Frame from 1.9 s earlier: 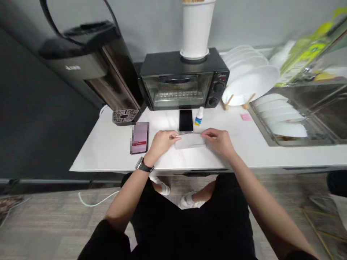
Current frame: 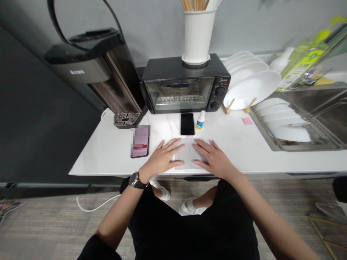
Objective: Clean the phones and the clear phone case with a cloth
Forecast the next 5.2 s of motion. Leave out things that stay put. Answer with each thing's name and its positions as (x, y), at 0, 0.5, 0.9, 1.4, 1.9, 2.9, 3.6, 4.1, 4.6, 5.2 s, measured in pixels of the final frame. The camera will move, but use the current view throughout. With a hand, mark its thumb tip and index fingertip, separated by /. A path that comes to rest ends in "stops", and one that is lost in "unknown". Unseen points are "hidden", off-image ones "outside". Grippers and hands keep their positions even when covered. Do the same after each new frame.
small white spray bottle: (201, 121) (201, 121) (202, 120) (197, 168) (201, 184) (217, 156) (198, 146) (204, 155) (212, 176) (213, 118)
left hand: (182, 164)/(185, 145) (187, 154)/(187, 135) (190, 154)/(189, 134) (200, 173)/(195, 167) (202, 191)/(195, 184) (170, 151)/(169, 154) (167, 150)/(168, 154) (176, 157)/(178, 155) (223, 182)/(221, 169) (183, 172)/(187, 162)
right hand: (200, 163)/(196, 147) (197, 152)/(196, 139) (203, 125)/(204, 114) (198, 171)/(197, 167) (202, 191)/(200, 186) (216, 160)/(214, 144) (201, 150)/(194, 141) (205, 160)/(197, 153) (222, 183)/(213, 172) (208, 121)/(217, 108)

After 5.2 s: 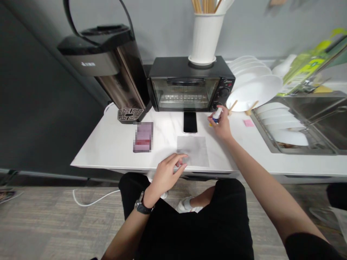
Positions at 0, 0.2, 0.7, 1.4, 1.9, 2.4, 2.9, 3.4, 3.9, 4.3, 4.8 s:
black smartphone: (190, 122) (190, 122) (190, 122) (184, 123) (196, 148) (202, 150) (194, 143) (200, 150) (195, 142) (191, 121) (196, 125)
clear phone case: (190, 122) (190, 122) (190, 122) (184, 123) (196, 148) (201, 150) (193, 143) (201, 149) (204, 143) (209, 144) (208, 144)
left hand: (186, 166)/(190, 156) (178, 163)/(183, 154) (194, 177)/(197, 159) (187, 132)/(180, 119) (197, 155)/(200, 138) (204, 158)/(208, 138) (198, 153)/(191, 132) (207, 162)/(202, 135) (203, 147)/(201, 132) (194, 131)/(192, 114) (197, 130)/(199, 119)
right hand: (211, 119)/(220, 108) (215, 123)/(228, 110) (213, 182)/(210, 163) (220, 150)/(215, 144) (213, 136)/(207, 136) (218, 136)/(212, 139) (215, 140)/(208, 142) (224, 145)/(218, 147) (224, 138)/(219, 142) (232, 145)/(231, 146) (233, 145)/(230, 145)

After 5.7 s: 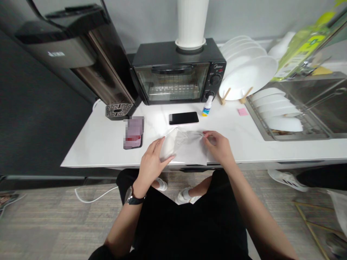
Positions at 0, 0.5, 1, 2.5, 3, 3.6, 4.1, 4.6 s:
light grey cleaning cloth: (191, 146) (191, 138) (183, 137) (200, 140) (194, 139) (183, 142) (180, 141) (199, 143)
clear phone case: (170, 144) (181, 142) (179, 141) (187, 141) stops
left hand: (173, 156)/(169, 138) (188, 151)/(181, 129) (185, 151)/(177, 129) stops
right hand: (209, 138)/(206, 137) (194, 149)/(192, 138) (191, 152)/(188, 137) (205, 160)/(198, 145) (199, 153)/(193, 140) (189, 157)/(181, 142) (189, 166)/(180, 149) (208, 163)/(199, 148)

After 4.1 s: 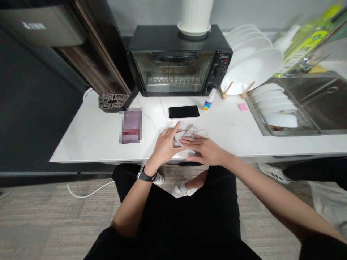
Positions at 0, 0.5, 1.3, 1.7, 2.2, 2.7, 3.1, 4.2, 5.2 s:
light grey cleaning cloth: (187, 136) (205, 138) (208, 139) (189, 135) (187, 138) (204, 137) (186, 134) (203, 138) (186, 136)
right hand: (193, 161)/(183, 144) (212, 158)/(203, 143) (214, 159)/(204, 143) (192, 152)/(182, 138) (194, 163)/(183, 145) (214, 157)/(203, 143) (192, 152)/(182, 139) (212, 162)/(203, 145) (189, 154)/(180, 142)

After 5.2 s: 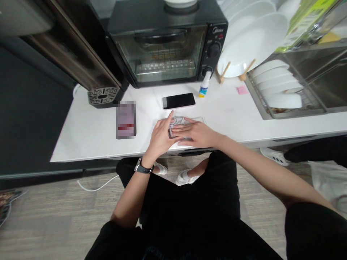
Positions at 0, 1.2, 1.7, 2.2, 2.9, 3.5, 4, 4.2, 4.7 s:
light grey cleaning cloth: (179, 126) (184, 124) (199, 119) (180, 121) (177, 125) (178, 125) (198, 121) (178, 124) (196, 120)
right hand: (183, 145)/(173, 133) (195, 149)/(184, 135) (207, 139)/(197, 126) (184, 139)/(175, 128) (181, 142)/(172, 131) (182, 149)/(172, 135) (205, 145)/(196, 130) (186, 151)/(175, 135) (205, 143)/(195, 128)

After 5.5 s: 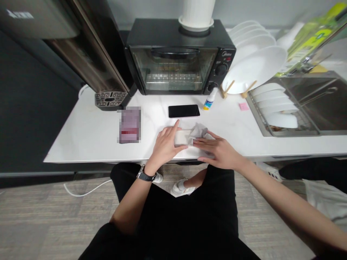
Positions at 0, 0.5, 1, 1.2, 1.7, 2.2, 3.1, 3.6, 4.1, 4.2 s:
light grey cleaning cloth: (196, 135) (199, 133) (185, 135) (194, 134) (182, 137) (197, 134) (182, 136) (184, 135) (190, 134) (184, 135)
right hand: (204, 161)/(195, 144) (205, 149)/(196, 138) (189, 154)/(179, 143) (202, 150)/(193, 136) (185, 157)/(176, 143) (204, 160)/(195, 145) (184, 156)/(175, 146) (188, 152)/(180, 138) (199, 159)/(190, 144) (189, 156)/(180, 143)

